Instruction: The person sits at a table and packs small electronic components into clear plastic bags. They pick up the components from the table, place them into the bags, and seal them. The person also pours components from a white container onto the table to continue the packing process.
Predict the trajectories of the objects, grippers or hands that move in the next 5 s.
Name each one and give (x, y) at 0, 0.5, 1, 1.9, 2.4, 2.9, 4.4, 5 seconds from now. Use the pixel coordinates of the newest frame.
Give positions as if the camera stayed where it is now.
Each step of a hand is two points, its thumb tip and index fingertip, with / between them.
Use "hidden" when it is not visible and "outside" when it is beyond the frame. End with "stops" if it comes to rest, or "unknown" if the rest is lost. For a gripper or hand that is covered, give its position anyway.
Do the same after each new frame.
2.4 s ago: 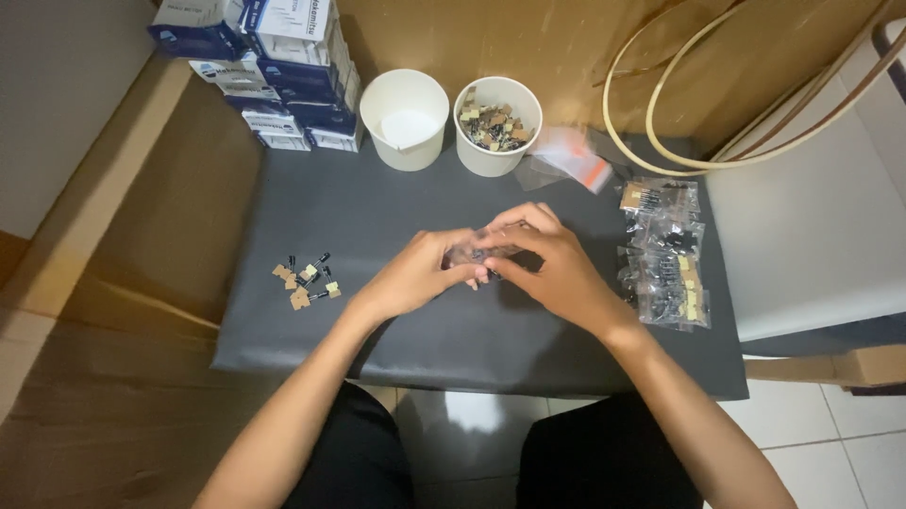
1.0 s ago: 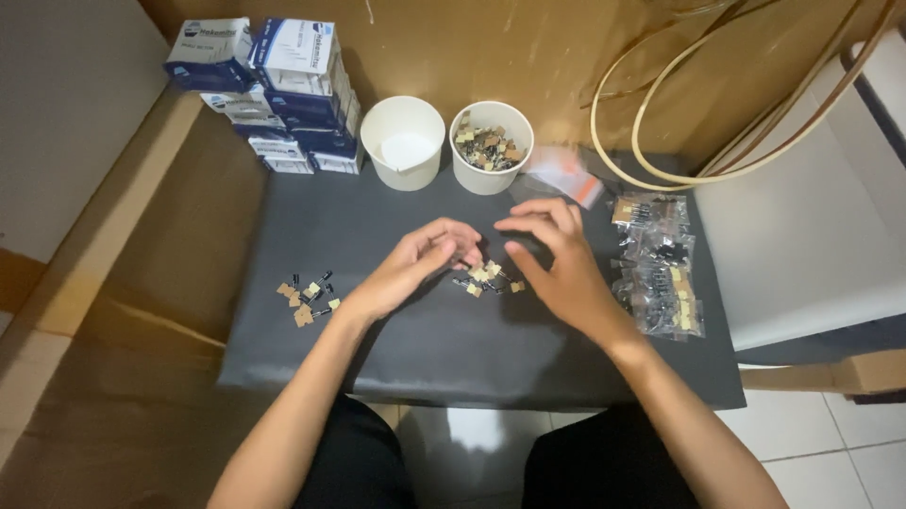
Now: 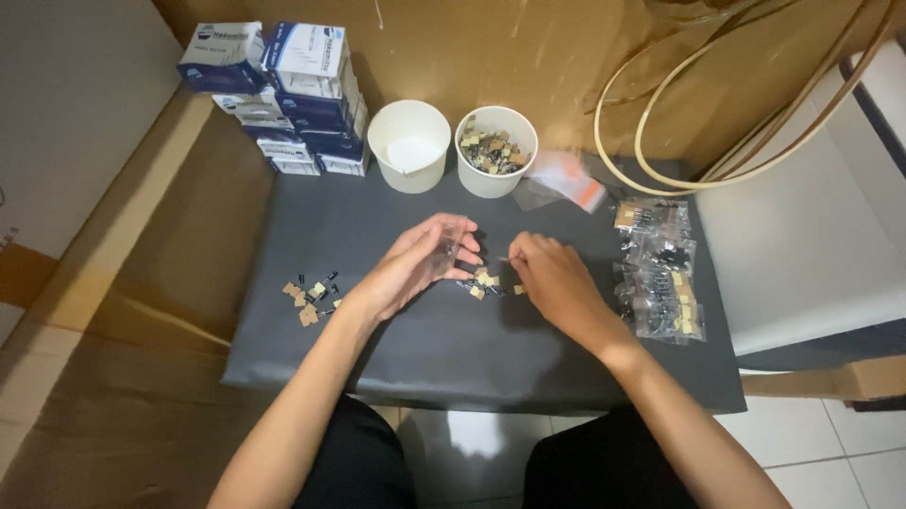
small clear plastic bag: (447, 252) (458, 262) (469, 271) (471, 285) (469, 283) (471, 280) (495, 242) (496, 248)
left hand: (438, 221)/(476, 227) (454, 234)/(490, 243) (470, 251)/(498, 263) (483, 263)/(506, 280) (478, 256)/(501, 276) (478, 256)/(494, 280) (476, 249)/(473, 245) (471, 262)/(472, 261)
right hand: (516, 266)/(518, 269) (538, 226)/(515, 224) (517, 245)/(524, 242) (495, 271)/(480, 269) (490, 280)/(487, 269) (488, 284)/(490, 281) (511, 240)/(503, 238) (508, 242)/(501, 240)

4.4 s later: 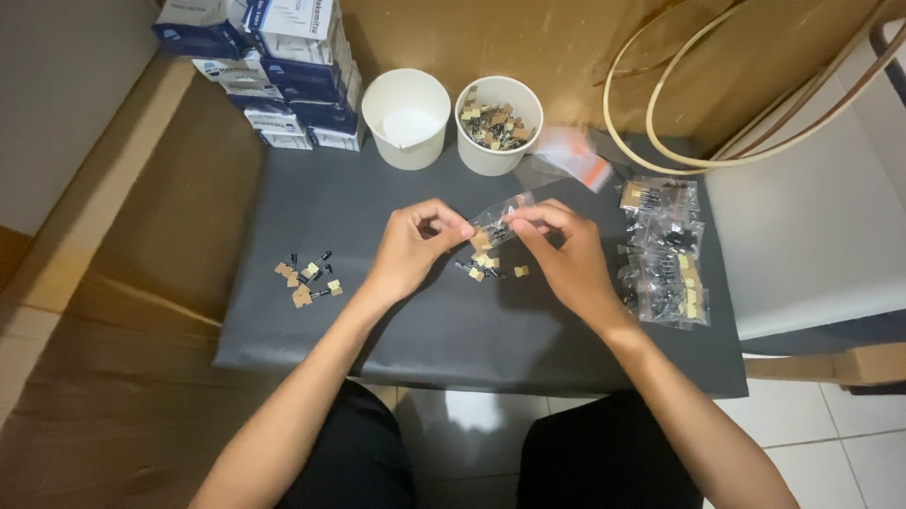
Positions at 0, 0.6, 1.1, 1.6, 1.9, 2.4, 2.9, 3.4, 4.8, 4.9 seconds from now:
small clear plastic bag: (497, 223) (498, 229) (496, 224) (480, 230) (473, 234) (467, 232) (451, 211) (439, 207) (483, 239) (483, 242)
small tan circuit board component: (521, 270) (521, 270) (521, 270) (521, 270) (521, 270) (521, 270) (521, 270) (520, 271) (497, 236) (491, 239)
left hand: (477, 230)/(474, 226) (471, 244)/(473, 243) (485, 249)/(475, 195) (493, 262)/(488, 197) (493, 258)/(488, 204) (490, 257)/(488, 198) (474, 231)/(470, 184) (459, 213)/(462, 166) (499, 258)/(501, 205) (501, 261)/(505, 209)
right hand: (514, 221)/(506, 219) (511, 223)/(504, 221) (516, 215)/(503, 214) (495, 251)/(477, 223) (487, 268)/(467, 233) (480, 269)/(461, 231) (538, 221)/(541, 185) (522, 280)/(520, 273) (514, 239)/(515, 231) (512, 241)/(508, 232)

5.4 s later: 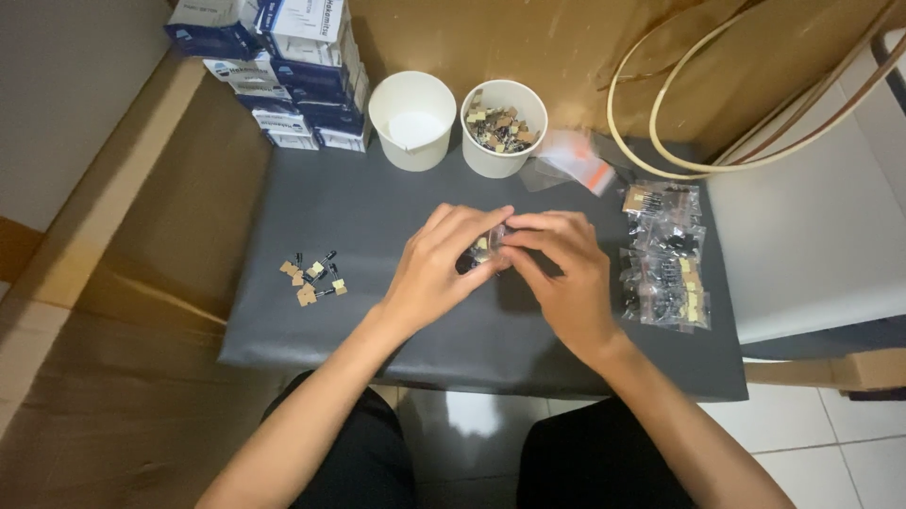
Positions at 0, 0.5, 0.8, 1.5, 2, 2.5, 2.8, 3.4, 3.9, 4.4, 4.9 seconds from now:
small clear plastic bag: (486, 246) (487, 249) (498, 227) (502, 221) (504, 222) (495, 213) (490, 217) (485, 227) (475, 253) (470, 263) (468, 255)
small tan circuit board component: (483, 243) (487, 249) (498, 222) hidden hidden hidden hidden hidden hidden hidden hidden
left hand: (502, 261)/(510, 212) (505, 268)/(515, 210) (485, 227)/(473, 180) (471, 220)/(493, 210) (485, 228)/(502, 218) (483, 228)/(492, 213) (487, 230)/(491, 214) (485, 246)/(486, 226) (497, 266)/(503, 260) (506, 287)/(502, 266) (488, 265)/(508, 265)
right hand: (505, 246)/(507, 244) (503, 247)/(506, 244) (522, 230)/(525, 226) (526, 224)/(524, 217) (525, 219)/(526, 219) (523, 220)/(511, 204) (513, 229)/(504, 211) (510, 230)/(504, 223) (501, 249)/(491, 250) (498, 259)/(490, 256) (494, 266)/(484, 269)

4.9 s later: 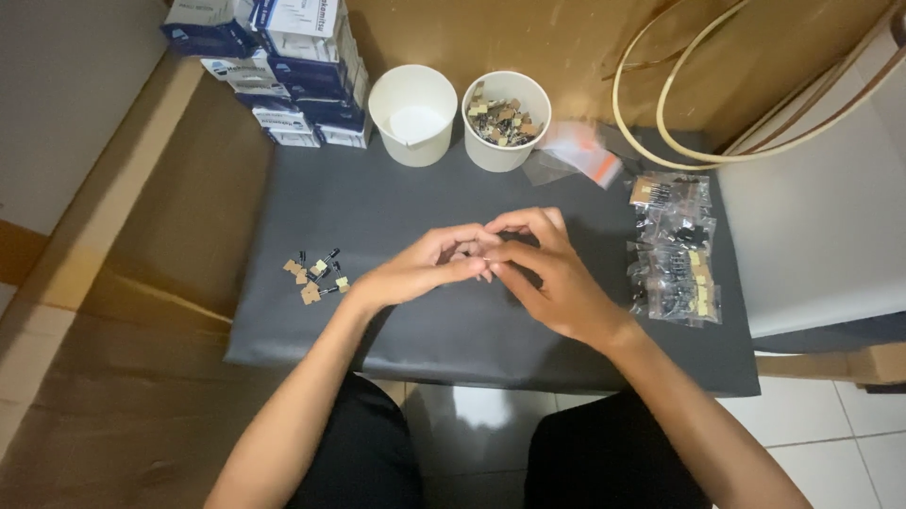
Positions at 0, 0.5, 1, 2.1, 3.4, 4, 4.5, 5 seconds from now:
small clear plastic bag: (469, 252) (445, 226) (440, 224) (471, 258) (469, 277) (465, 275) (469, 271) (491, 229)
small tan circuit board component: hidden (489, 255) (490, 259) (498, 244) (469, 280) (460, 278) (458, 276) (476, 239)
left hand: (489, 262)/(510, 262) (433, 201)/(479, 199) (421, 192)/(473, 190) (476, 243)/(509, 253) (486, 252)/(504, 271) (483, 242)/(507, 261) (481, 236)/(496, 268) (489, 254)/(510, 239)
right hand: (496, 263)/(485, 266) (509, 277)/(510, 271) (511, 269)/(510, 269) (517, 239)/(506, 231) (494, 267)/(478, 258) (487, 274)/(473, 264) (484, 278)/(474, 264) (512, 229)/(507, 219)

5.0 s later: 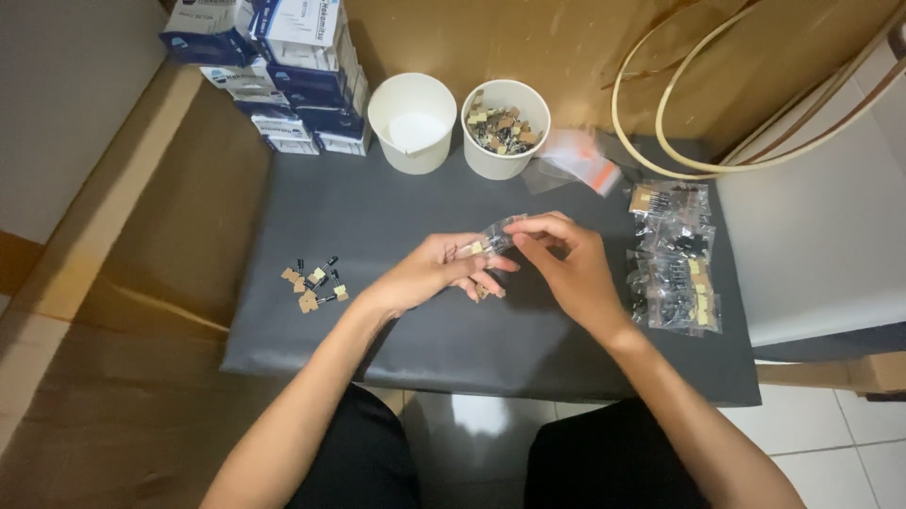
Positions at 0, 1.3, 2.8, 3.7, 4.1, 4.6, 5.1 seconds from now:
small clear plastic bag: (491, 238) (473, 268) (450, 240) (464, 270) (470, 271) (467, 277) (465, 278)
small tan circuit board component: hidden hidden (484, 267) (498, 252) (487, 258) (478, 267) (466, 274)
left hand: (490, 262)/(510, 247) (477, 240)/(508, 261) (447, 212)/(481, 215) (471, 238)/(498, 266) (478, 244)/(498, 274) (481, 252)/(508, 272) (460, 223)/(506, 279)
right hand: (512, 237)/(507, 227) (493, 268)/(490, 249) (504, 284)/(499, 264) (514, 253)/(520, 245) (503, 257)/(505, 251) (492, 263)/(494, 257) (489, 266)/(491, 259)

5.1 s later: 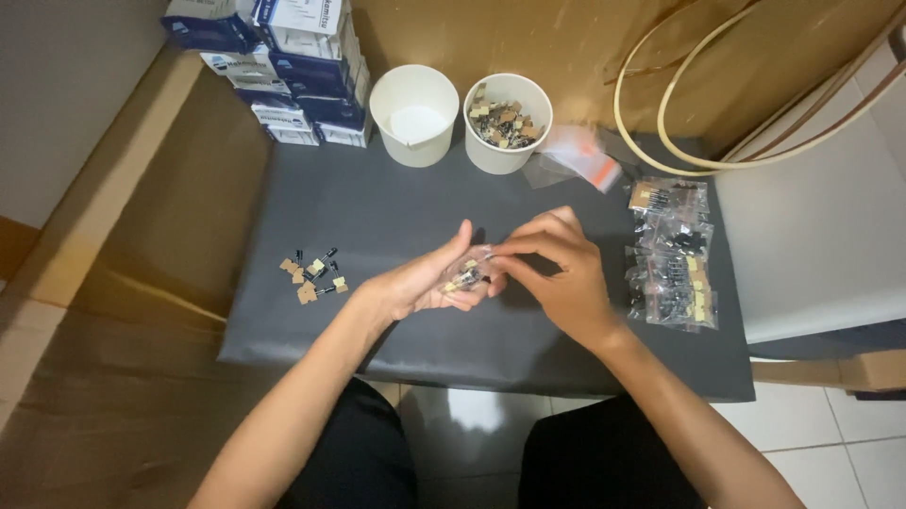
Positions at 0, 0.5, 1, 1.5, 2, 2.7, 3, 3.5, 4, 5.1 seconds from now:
small clear plastic bag: (469, 270) (465, 268) (469, 273) (498, 222) (502, 218) (499, 228) (501, 229) (481, 276) (477, 276) (461, 244)
small tan circuit board component: hidden hidden hidden hidden (489, 260) hidden hidden hidden hidden (501, 230)
left hand: (465, 215)/(509, 272) (469, 218)/(493, 268) (473, 215)/(503, 265) (491, 236)/(508, 229) (491, 237)/(504, 240) (491, 222)/(495, 259) (493, 226)/(507, 255) (486, 233)/(514, 284) (483, 239)/(507, 264) (455, 215)/(486, 220)
right hand: (493, 258)/(495, 251) (492, 259)/(478, 253) (483, 277)/(479, 264) (527, 226)/(517, 212) (529, 226)/(519, 208) (511, 235)/(502, 215) (510, 242)/(502, 223) (497, 266)/(494, 279) (506, 259)/(503, 261) (524, 230)/(518, 224)

